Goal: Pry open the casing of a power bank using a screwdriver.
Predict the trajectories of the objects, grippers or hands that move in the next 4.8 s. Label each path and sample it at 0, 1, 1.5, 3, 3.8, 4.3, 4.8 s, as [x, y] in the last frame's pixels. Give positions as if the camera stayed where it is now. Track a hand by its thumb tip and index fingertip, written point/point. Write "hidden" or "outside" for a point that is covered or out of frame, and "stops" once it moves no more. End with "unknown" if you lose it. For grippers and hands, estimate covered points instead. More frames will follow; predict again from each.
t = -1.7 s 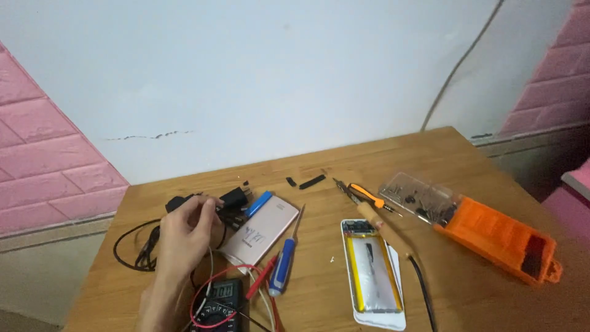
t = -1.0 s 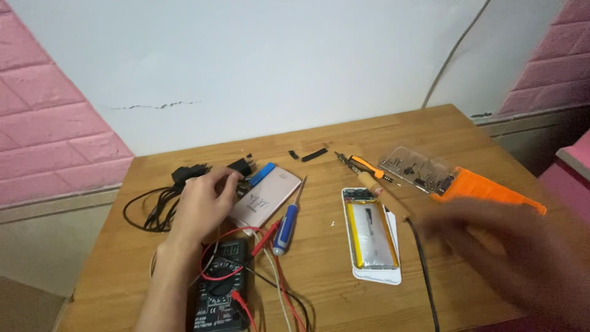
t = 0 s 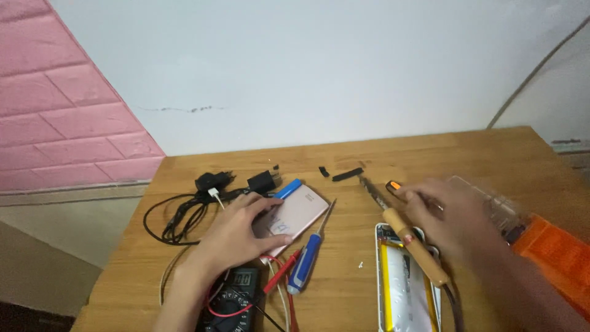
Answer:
pink power bank: [291, 219] [298, 225] [295, 224] [312, 232] [329, 241] [236, 196] [240, 202]
wooden-handled soldering iron: [401, 229] [394, 231] [394, 227] [374, 197] stops
left hand: [292, 243]/[279, 204] [295, 256]/[284, 204] [296, 260]/[273, 210] [296, 235]/[300, 219] [326, 233]/[339, 181] [270, 188]/[264, 158] [239, 173]/[255, 160]
right hand: [410, 205]/[402, 196] [394, 214]/[385, 208] [394, 222]/[385, 215] [360, 255]/[347, 198] [356, 238]/[340, 227] [402, 184]/[397, 179] [317, 303]/[307, 279]

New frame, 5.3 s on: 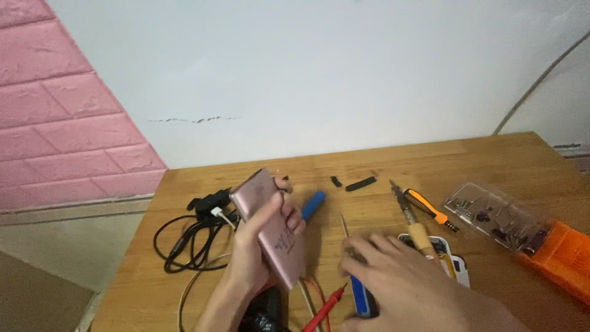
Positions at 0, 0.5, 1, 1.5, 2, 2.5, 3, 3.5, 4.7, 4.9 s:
pink power bank: [270, 228] [293, 221] [312, 233] [315, 229] [315, 234] [316, 231] [315, 223] [316, 225] stops
blue-handled screwdriver: [357, 277] [357, 262] [388, 237] [393, 249] [392, 251] [390, 254] [391, 253] [390, 250] [383, 256] [382, 256]
left hand: [274, 198]/[289, 189] [341, 233]/[300, 190] [345, 260]/[325, 203] [345, 257]/[324, 190] [341, 255]/[316, 192] [338, 254]/[318, 192] [331, 243]/[316, 186] [327, 246]/[318, 185] [328, 242]/[316, 191] [331, 246]/[316, 192]
right hand: [348, 327]/[345, 275] [372, 285]/[357, 263] [401, 264]/[378, 229] [405, 280]/[375, 245] [409, 279]/[382, 246] [405, 285]/[375, 248] [409, 285]/[377, 248] [409, 279]/[377, 242] [399, 284]/[372, 248] [396, 286]/[372, 249]

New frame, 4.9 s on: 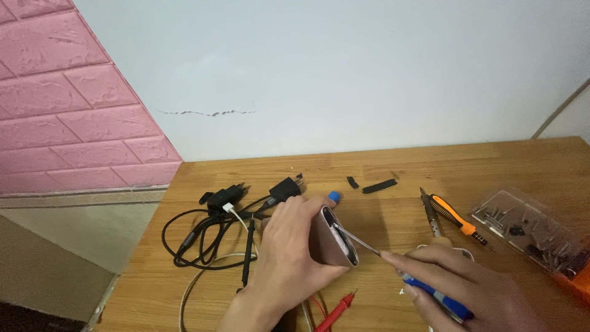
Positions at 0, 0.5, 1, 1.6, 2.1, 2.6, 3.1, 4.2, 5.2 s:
pink power bank: [333, 238] [334, 242] [321, 246] [328, 250] [319, 254] [316, 240] [327, 242] [334, 248] [334, 251]
blue-handled screwdriver: [407, 276] [401, 278] [407, 281] [402, 292] [401, 296] [400, 291] [406, 281] [402, 288] [398, 290]
left hand: [347, 257]/[334, 198] [354, 265]/[336, 200] [349, 254]/[314, 213] [361, 268]/[324, 209] [363, 279]/[328, 213] [347, 267]/[333, 198] [361, 269]/[340, 194] [355, 257]/[337, 205] [368, 269]/[337, 202]
right hand: [417, 306]/[392, 263] [405, 296]/[385, 256] [413, 306]/[391, 263] [408, 308]/[384, 269] [407, 314]/[385, 274] [407, 309]/[382, 268] [411, 301]/[391, 260] [407, 303]/[386, 264] [401, 303]/[381, 268]

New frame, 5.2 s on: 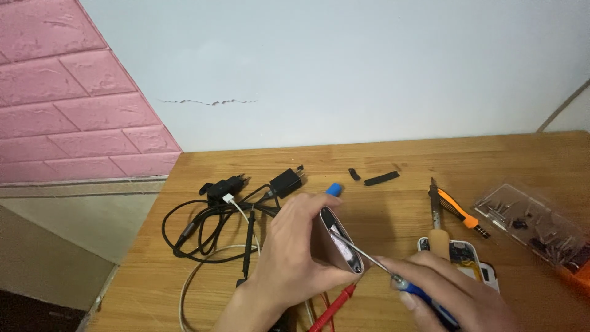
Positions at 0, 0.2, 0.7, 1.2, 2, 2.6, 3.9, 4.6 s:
pink power bank: [336, 243] [338, 243] [340, 240] [338, 243] [342, 267] [359, 282] [343, 271] [347, 273]
blue-handled screwdriver: [400, 282] [399, 283] [400, 280] [400, 286] [409, 295] [427, 275] [417, 277] [420, 274]
left hand: [371, 261]/[340, 193] [370, 260]/[341, 195] [377, 273]/[342, 193] [373, 267]/[336, 205] [370, 289]/[373, 244] [378, 297]/[387, 266] [346, 282]/[365, 234] [347, 286]/[369, 236]
right hand: [403, 295]/[383, 261] [403, 297]/[382, 262] [404, 294]/[383, 258] [403, 302]/[384, 263] [422, 314]/[395, 281] [448, 293]/[420, 279] [428, 291]/[416, 282] [428, 289]/[419, 281]

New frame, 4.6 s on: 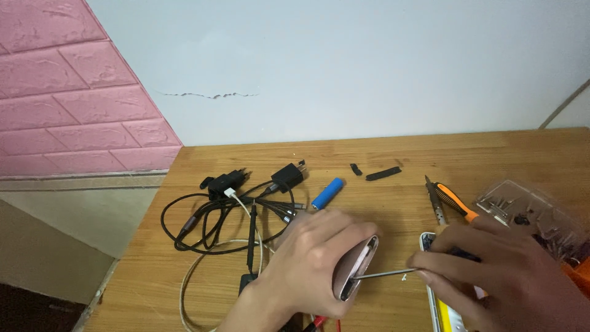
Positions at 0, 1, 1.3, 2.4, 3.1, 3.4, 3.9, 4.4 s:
pink power bank: [354, 267] [360, 273] [359, 271] [358, 270] [361, 248] [352, 256] [367, 280] [367, 275]
blue-handled screwdriver: [424, 268] [409, 273] [404, 272] [405, 271] [417, 322] [421, 266] [414, 274] [420, 275]
wooden-handled soldering iron: [442, 228] [442, 228] [442, 228] [442, 228] [400, 274] [402, 288] stops
left hand: [354, 279]/[376, 230] [356, 289]/[389, 252] [356, 289]/[389, 252] [356, 283]/[391, 258] [370, 273]/[409, 246] [354, 273]/[394, 238] [369, 297]/[400, 268] [371, 292]/[403, 266]
right hand: [432, 283]/[424, 275] [415, 281]/[425, 294] [406, 284]/[424, 295] [403, 274]/[414, 300] outside [409, 274]/[434, 301] [430, 287]/[434, 295] [399, 278]/[438, 309]

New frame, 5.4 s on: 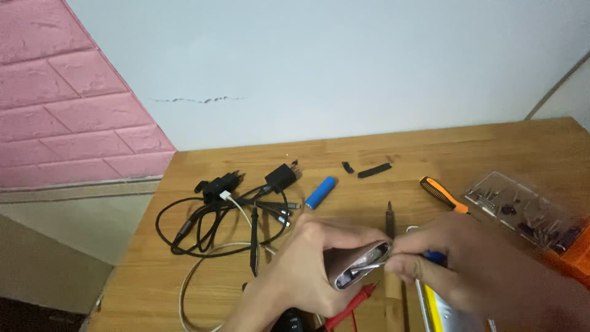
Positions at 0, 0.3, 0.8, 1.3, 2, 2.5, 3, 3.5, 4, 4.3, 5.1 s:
pink power bank: [357, 264] [342, 252] [354, 261] [355, 263] [359, 267] [359, 262] [358, 259] [359, 257] stops
left hand: [366, 278]/[391, 254] [350, 265]/[378, 242] [362, 278]/[387, 243] [362, 281]/[387, 251] [363, 284]/[391, 252] [359, 282]/[391, 248] [351, 275]/[391, 247] [351, 277]/[390, 244] [350, 271]/[389, 243] [352, 272]/[389, 240] [353, 268]/[388, 237]
right hand: [391, 268]/[416, 295] [400, 267]/[427, 290] [398, 265]/[418, 289] [399, 274]/[412, 286] [397, 271]/[420, 288] [394, 263]/[417, 291] [390, 261]/[414, 290] [390, 258]/[417, 290] [391, 259]/[411, 287] [392, 257]/[412, 290] [391, 254]/[410, 284]

